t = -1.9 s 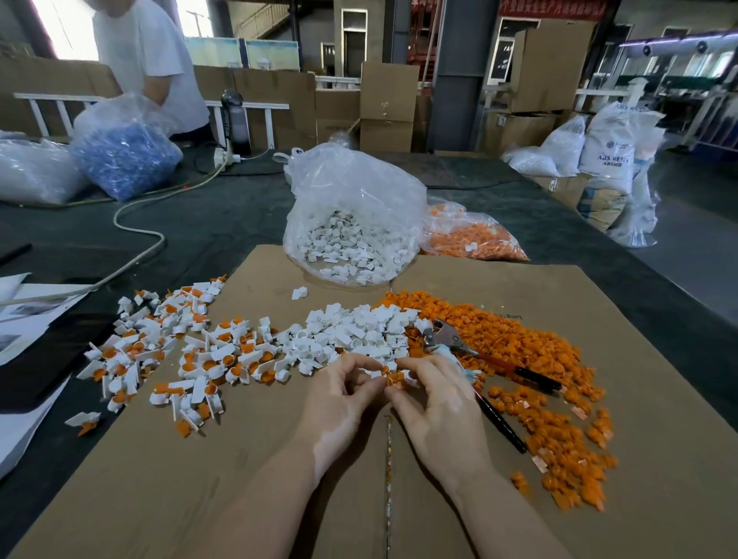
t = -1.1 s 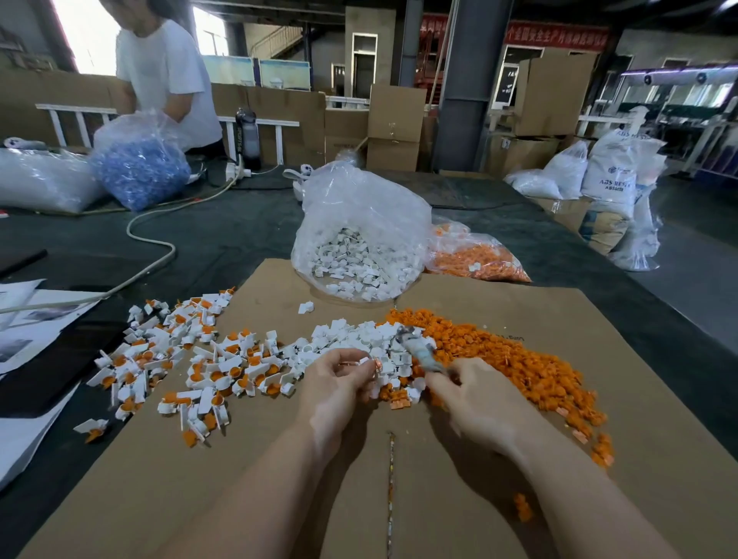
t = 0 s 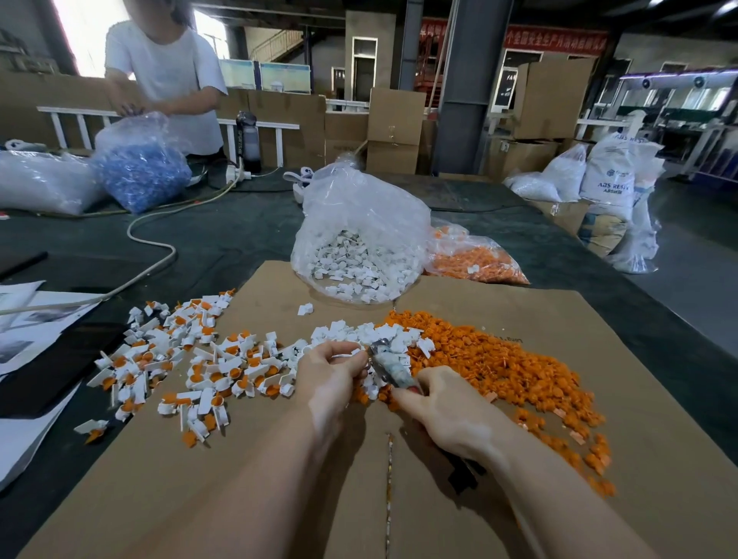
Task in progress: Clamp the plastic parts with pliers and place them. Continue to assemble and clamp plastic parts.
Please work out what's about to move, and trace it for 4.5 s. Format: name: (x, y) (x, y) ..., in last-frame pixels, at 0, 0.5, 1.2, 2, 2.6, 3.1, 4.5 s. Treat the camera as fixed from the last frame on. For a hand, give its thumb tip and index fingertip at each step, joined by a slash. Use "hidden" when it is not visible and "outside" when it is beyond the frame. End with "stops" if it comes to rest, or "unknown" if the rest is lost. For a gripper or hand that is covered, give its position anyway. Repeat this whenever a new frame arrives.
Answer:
pliers with red and black handles: (408, 387) (452, 371) (460, 379) stops
white and orange plastic clip: (362, 352) (373, 382) (383, 396) (381, 402) (280, 369) hidden hidden
left hand: (364, 351)/(362, 344) (371, 379)/(383, 365) (387, 406)/(396, 374) (393, 408)/(399, 385) (289, 369)/(295, 360) (334, 379)/(335, 365) (375, 382)/(384, 386)
right hand: (390, 385)/(412, 403) (432, 373)/(463, 364) (391, 407)/(389, 404) (390, 413)/(392, 408) (411, 405)/(406, 400) (394, 419)/(398, 404) (398, 393)/(401, 397)

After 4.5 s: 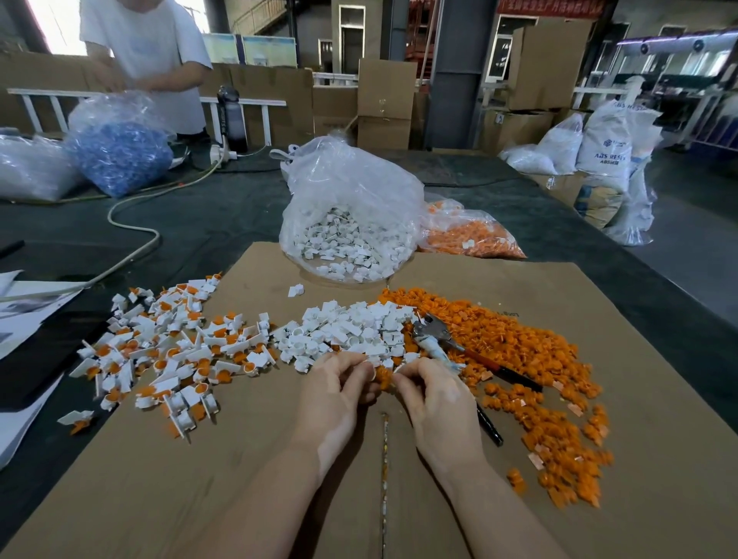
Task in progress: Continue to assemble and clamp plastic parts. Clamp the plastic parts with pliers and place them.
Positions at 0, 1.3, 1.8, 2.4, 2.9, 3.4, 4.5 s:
pliers with red and black handles: (457, 356) (457, 356) (457, 356) (457, 356) (450, 353) (404, 361) (448, 355)
white and orange plastic clip: (372, 370) (382, 376) (378, 374) (369, 367) (363, 357) (352, 333) hidden
left hand: (369, 361)/(378, 366) (384, 378)/(385, 379) (374, 376)/(385, 364) (377, 372)/(376, 361) (368, 357)/(368, 346) (362, 333)/(360, 323) (378, 365)/(389, 359)
right hand: (392, 372)/(395, 376) (390, 381)/(393, 394) (384, 381)/(377, 358) (418, 356)/(426, 333) (442, 355)/(468, 347) (393, 361)/(410, 385) (397, 375)/(406, 394)

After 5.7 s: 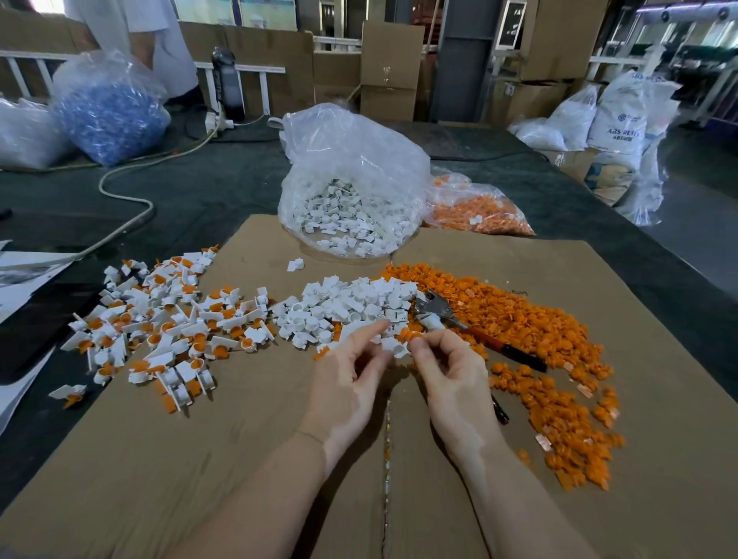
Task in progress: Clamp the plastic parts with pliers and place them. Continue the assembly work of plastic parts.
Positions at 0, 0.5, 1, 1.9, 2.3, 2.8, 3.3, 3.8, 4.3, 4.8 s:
pliers with red and black handles: (460, 334) (460, 334) (460, 334) (460, 334) (456, 336) (415, 345) (403, 346) (406, 346) (454, 336) (463, 338)
white and orange plastic clip: (386, 343) (388, 355) (382, 347) (379, 347) (375, 344) (360, 313) (349, 305) (352, 305) (373, 342) (381, 355)
left hand: (387, 349)/(395, 321) (391, 358)/(398, 351) (379, 348)/(388, 334) (384, 350)/(387, 340) (381, 345)/(385, 337) (361, 314)/(364, 308) (348, 304)/(353, 300) (354, 304)/(355, 299) (366, 333)/(379, 322) (392, 372)/(395, 339)
right hand: (410, 337)/(404, 351) (398, 364)/(409, 380) (386, 359)/(389, 335) (417, 335)/(430, 318) (445, 343)/(478, 328) (398, 341)/(409, 372) (387, 348)/(398, 372) (378, 342)/(407, 360) (430, 354)/(476, 328) (391, 364)/(389, 366)

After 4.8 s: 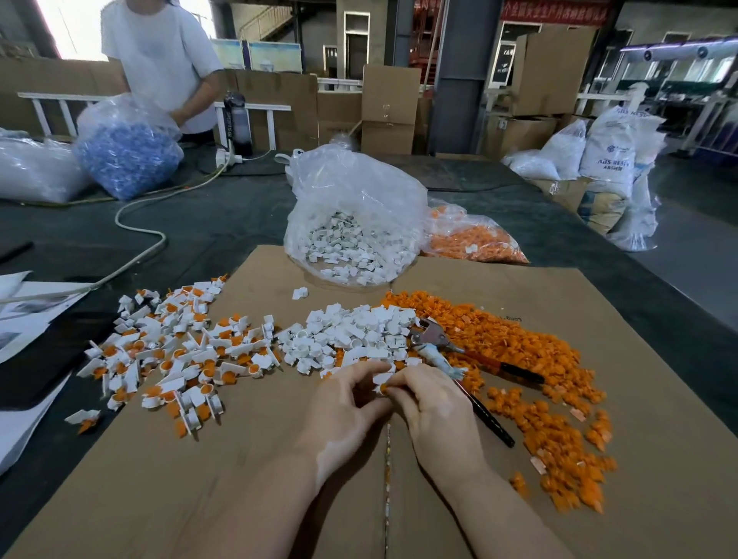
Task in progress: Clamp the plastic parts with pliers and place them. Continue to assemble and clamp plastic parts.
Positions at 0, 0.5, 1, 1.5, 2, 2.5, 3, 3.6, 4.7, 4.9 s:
white and orange plastic clip: (382, 380) (381, 384) (385, 391) (383, 386) (272, 353) hidden hidden hidden hidden hidden
left hand: (392, 396)/(394, 365) (392, 393)/(395, 369) (391, 399)/(401, 374) (393, 395)/(397, 364) (275, 354)/(279, 343) (324, 356)/(323, 349) (378, 364)/(374, 351) (402, 372)/(403, 356) (387, 378)/(388, 376) (390, 382)/(393, 384)
right hand: (391, 389)/(389, 391) (390, 393)/(388, 387) (392, 402)/(398, 403) (395, 394)/(392, 393) (414, 392)/(409, 386) (390, 402)/(384, 383) (383, 406)/(399, 393) (408, 396)/(407, 382) (397, 386)/(407, 401) (396, 390)/(405, 401)

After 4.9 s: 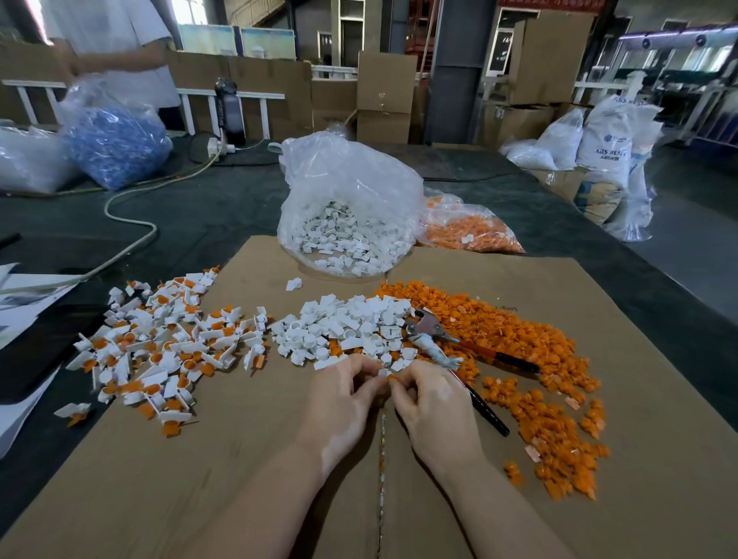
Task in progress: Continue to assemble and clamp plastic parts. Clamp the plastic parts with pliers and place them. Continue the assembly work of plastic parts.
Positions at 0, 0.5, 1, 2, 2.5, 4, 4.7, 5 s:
pliers with red and black handles: (453, 353) (453, 353) (453, 353) (414, 365) (408, 371) (475, 364) stops
white and orange plastic clip: (384, 372) (381, 369) (380, 366) (363, 339) (356, 333) (381, 372) (366, 373) (278, 350)
left hand: (385, 373)/(387, 375) (375, 369)/(383, 364) (385, 364)/(381, 361) (365, 339)/(365, 342) (359, 335)/(362, 338) (390, 387)/(392, 351) (377, 367)/(383, 358) (287, 343)/(292, 336)
right hand: (390, 380)/(400, 392) (384, 376)/(380, 355) (384, 378)/(382, 357) (400, 362)/(420, 398) (393, 373)/(405, 401) (390, 384)/(389, 381) (396, 373)/(398, 377) (399, 375)/(399, 381)

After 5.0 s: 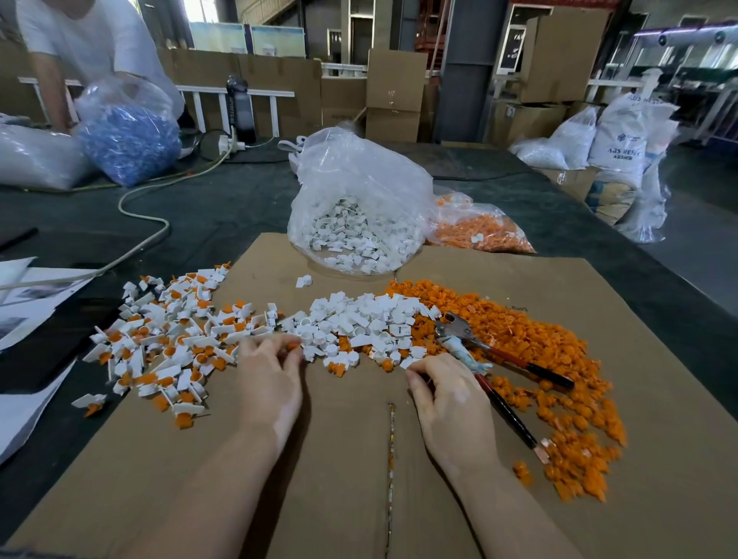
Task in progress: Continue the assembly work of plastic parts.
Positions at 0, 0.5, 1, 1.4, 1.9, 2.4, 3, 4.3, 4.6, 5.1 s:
white and orange plastic clip: hidden hidden hidden (360, 367) (378, 361) (387, 359) (399, 373) (394, 368) (391, 363) (386, 355)
left hand: (297, 339)/(302, 332) (338, 357)/(341, 343) (389, 365)/(395, 357) (376, 360)/(367, 351) (387, 359)/(390, 341) (392, 357)/(393, 351) (401, 375)/(400, 376) (394, 370)/(396, 360) (394, 366)/(393, 356) (388, 356)/(385, 348)
right hand: (408, 373)/(408, 379) (411, 378)/(408, 379) (400, 382)/(396, 378) (405, 381)/(405, 383) (411, 374)/(411, 380) (412, 370)/(407, 370) (403, 382)/(414, 397) (398, 377)/(395, 360) (435, 359)/(452, 332) (461, 350)/(491, 349)

